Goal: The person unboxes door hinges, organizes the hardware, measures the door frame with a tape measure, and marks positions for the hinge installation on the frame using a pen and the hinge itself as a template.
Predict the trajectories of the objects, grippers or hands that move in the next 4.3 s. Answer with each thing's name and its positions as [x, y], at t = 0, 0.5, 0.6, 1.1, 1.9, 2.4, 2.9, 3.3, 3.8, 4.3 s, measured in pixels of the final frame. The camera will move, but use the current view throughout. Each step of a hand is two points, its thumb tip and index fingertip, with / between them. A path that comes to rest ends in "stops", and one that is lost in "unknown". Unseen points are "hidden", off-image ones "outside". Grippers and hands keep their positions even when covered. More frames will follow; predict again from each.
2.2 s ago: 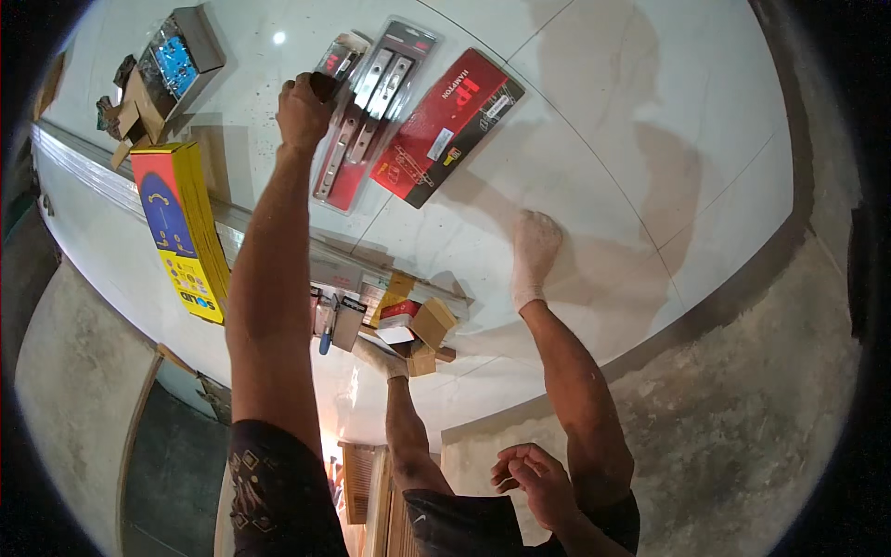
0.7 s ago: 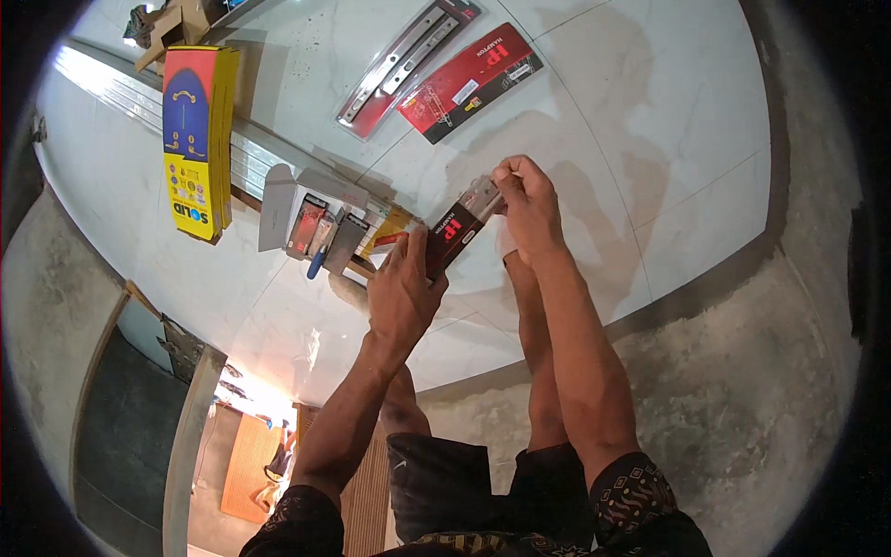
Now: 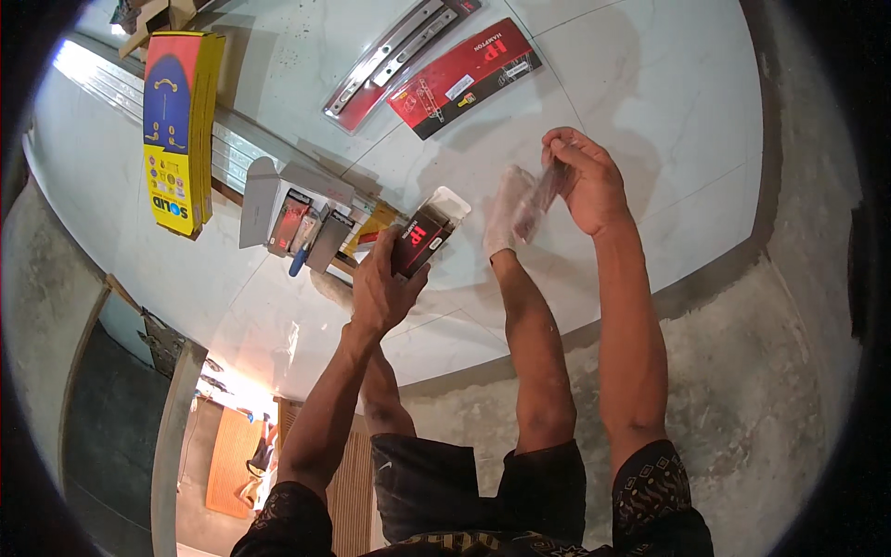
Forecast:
small red and black hinge box: [423, 235] [430, 231] [432, 225] [430, 244] [427, 251] [455, 252] [363, 290] [429, 202] [401, 181] [401, 181]
steel door hinge: [543, 195] [504, 270] [479, 259] [499, 225] [535, 290] [497, 285] [449, 314] [521, 275] [495, 328] [455, 319]
steel door hinge: hidden hidden hidden [477, 183] [530, 239] [501, 244] [430, 280] [517, 247] [480, 296] [439, 282]
clear plastic wrapper with red print: [540, 199] [505, 274] [482, 265] [498, 231] [535, 296] [485, 311] [452, 320] [520, 281] [497, 334] [456, 324]
long red and black hinge box: [288, 223] [288, 223] [288, 223] [288, 223] [288, 223] [288, 223] [288, 223] [295, 212] [302, 207] [289, 221]
left hand: [426, 268]/[400, 226] [408, 269]/[401, 237] [410, 266]/[405, 238] [419, 277]/[415, 225] [448, 260]/[427, 219] [459, 281]/[432, 241] [368, 306]/[345, 277] [303, 232]/[278, 215] [301, 229]/[283, 215] [286, 231]/[293, 229]
right hand: [555, 143]/[545, 141] [441, 198]/[435, 210] [436, 194]/[431, 207] [487, 159]/[484, 157] [503, 247]/[496, 204] [462, 264]/[484, 211] [397, 273]/[412, 241] [493, 215]/[510, 196] [451, 280]/[470, 258] [407, 270]/[418, 244]

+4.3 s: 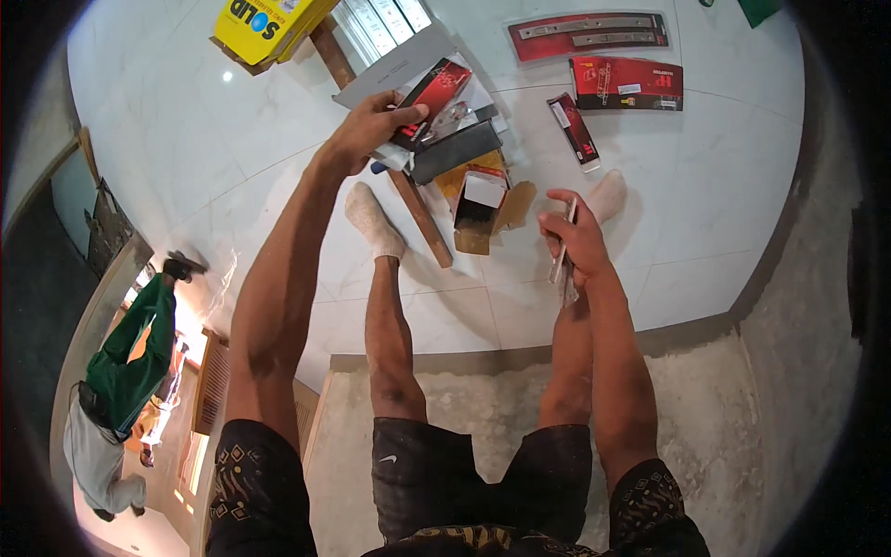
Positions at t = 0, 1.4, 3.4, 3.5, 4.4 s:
steel door hinge: [567, 283] [544, 360] [220, 456] [224, 457] [297, 486]
steel door hinge: [564, 241] [531, 316] [231, 458] [234, 459] [310, 486]
clear plastic wrapper with red print: [567, 288] [545, 369] [220, 456] [224, 457] [297, 486]
left hand: [427, 108]/[417, 115] [545, 356]/[535, 297] [220, 463]/[224, 454] [222, 464]/[225, 454] [301, 489]/[300, 483]
right hand: [540, 216]/[548, 196] [526, 271]/[540, 282] [220, 457]/[220, 452] [222, 457]/[221, 452] [297, 487]/[296, 483]

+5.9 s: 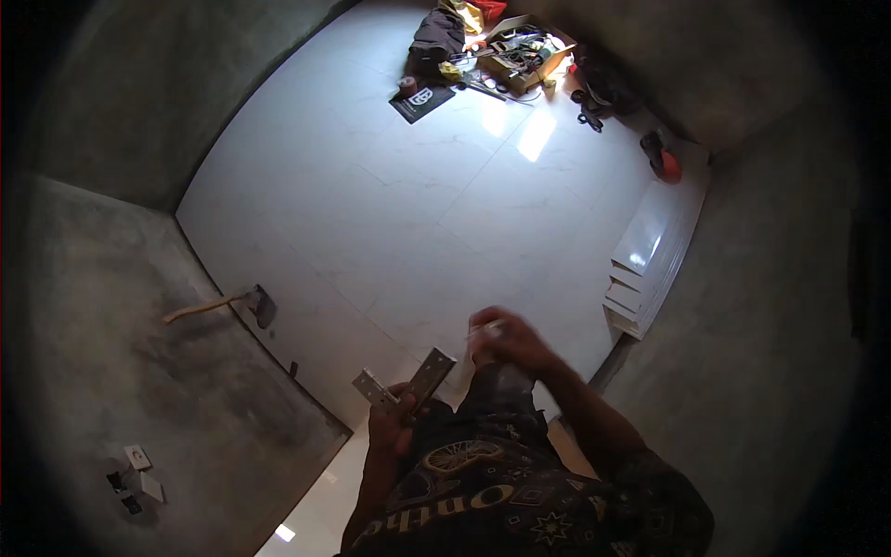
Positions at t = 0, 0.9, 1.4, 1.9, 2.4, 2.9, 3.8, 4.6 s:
steel door hinge: [429, 379] [382, 516] outside outside outside [242, 552] [183, 500] [178, 479]
steel door hinge: [377, 394] [392, 530] outside outside outside outside [184, 502] [177, 480]
clear plastic wrapper with red print: [486, 341] [434, 503] [383, 543] outside outside [260, 547] [189, 473] [215, 415]
left hand: [409, 398]/[410, 385] [401, 526]/[402, 516] outside/[376, 556] outside outside [248, 553]/[252, 552] [181, 498]/[184, 498] [172, 471]/[173, 474]
right hand: [480, 341]/[477, 329] [382, 526]/[387, 516] outside outside outside outside/[245, 549] [178, 475]/[179, 471] [202, 413]/[204, 405]

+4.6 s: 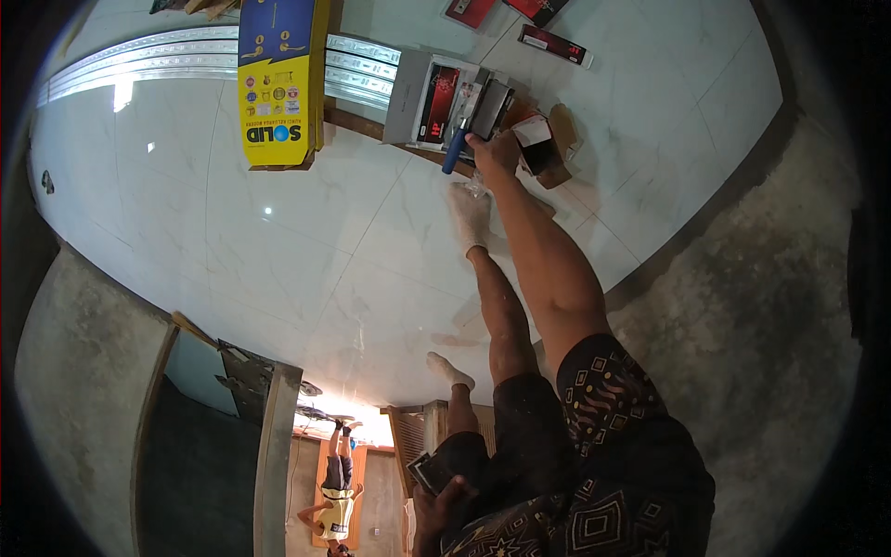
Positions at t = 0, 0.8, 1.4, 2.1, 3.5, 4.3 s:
steel door hinge: [429, 472] [353, 417] [358, 519] [375, 547] [383, 535] [380, 537]
steel door hinge: [423, 476] [345, 423] [353, 520] [375, 547] [384, 535] [381, 537]
clear plastic wrapper with red print: [479, 184] [529, 325] [549, 341] [432, 210] stops
long black hinge box: [490, 109] [488, 366] [413, 545] outside [423, 522] [429, 507]
left hand: [461, 478]/[461, 484] [411, 418]/[407, 413] [402, 524]/[387, 514] [406, 552]/[391, 552] [413, 543]/[400, 538] [410, 548]/[398, 539]
right hand: [464, 134]/[490, 134] [494, 380]/[493, 342] [476, 504]/[488, 482] outside outside outside

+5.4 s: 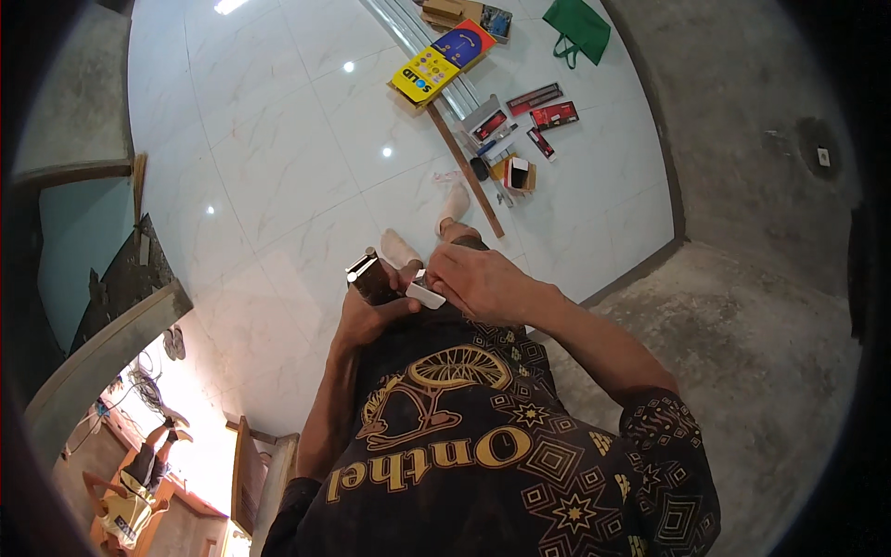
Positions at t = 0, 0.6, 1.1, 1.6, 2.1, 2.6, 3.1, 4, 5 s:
steel door hinge: [372, 276] [382, 273] [387, 268] [388, 210] [459, 210] [469, 232] [460, 226] [494, 211] hidden
steel door hinge: [368, 278] [380, 277] [385, 272] [385, 212] [456, 211] [465, 231] [456, 225] [491, 213] [475, 268]
long black hinge box: [425, 291] [446, 283] [458, 274] [425, 251] [442, 185] stops
plastic-wrapped steel hinges: hidden [459, 260] [496, 221] [563, 229] [550, 242] [511, 235] [490, 233] [513, 225] [489, 266]
left hand: [417, 307]/[392, 288] [427, 302]/[402, 287] [434, 300]/[408, 283] [434, 226]/[418, 219] [490, 222]/[485, 232] [512, 258]/[488, 247] [505, 251]/[483, 229] [518, 220]/[503, 224] [508, 280]/[502, 280]
right hand: [439, 286]/[437, 275] [458, 269]/[459, 252] [533, 194]/[523, 180] [585, 194]/[565, 188] [543, 219]/[547, 208] [517, 233]/[501, 208] [524, 200]/[505, 198] [511, 208]/[504, 206] [495, 196]/[496, 194]

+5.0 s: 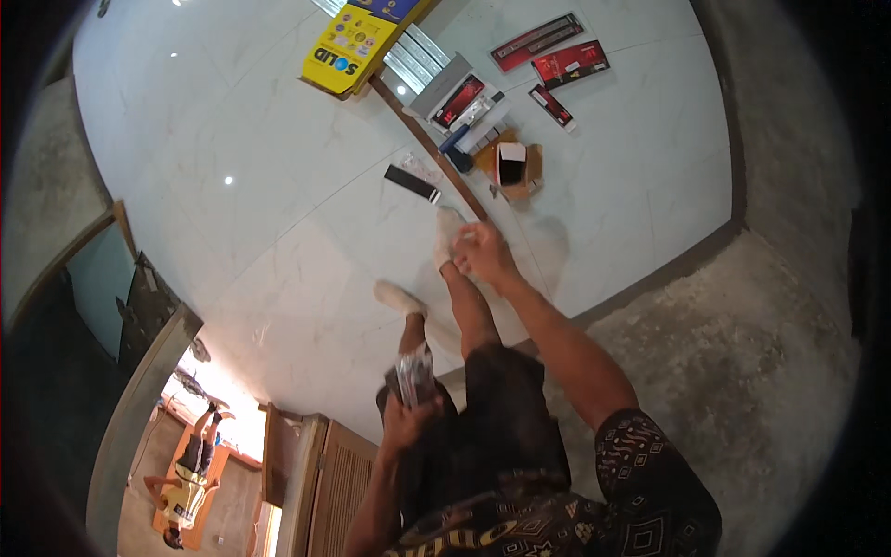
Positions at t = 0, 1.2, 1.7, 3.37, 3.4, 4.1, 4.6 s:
steel door hinge: [395, 382] [387, 371] [393, 372] [380, 280] [381, 281] [383, 275] [405, 250]
plastic-wrapped steel hinges: [416, 376] [404, 368] [412, 368] [402, 271] [404, 272] [405, 267] [431, 238]
blue-handled chisel: [462, 131] [490, 147] [470, 155] stops
left hand: [436, 399]/[433, 393] [425, 384]/[421, 384] [433, 383]/[430, 384] [421, 283]/[413, 277] [422, 285]/[414, 278] [425, 277]/[419, 274] [421, 254]/[425, 249]
right hand: [450, 240]/[457, 228] [476, 159]/[491, 161] [466, 116]/[489, 124] [481, 120]/[493, 117] [479, 117]/[493, 115] [463, 144]/[475, 140] [421, 247]/[427, 225]

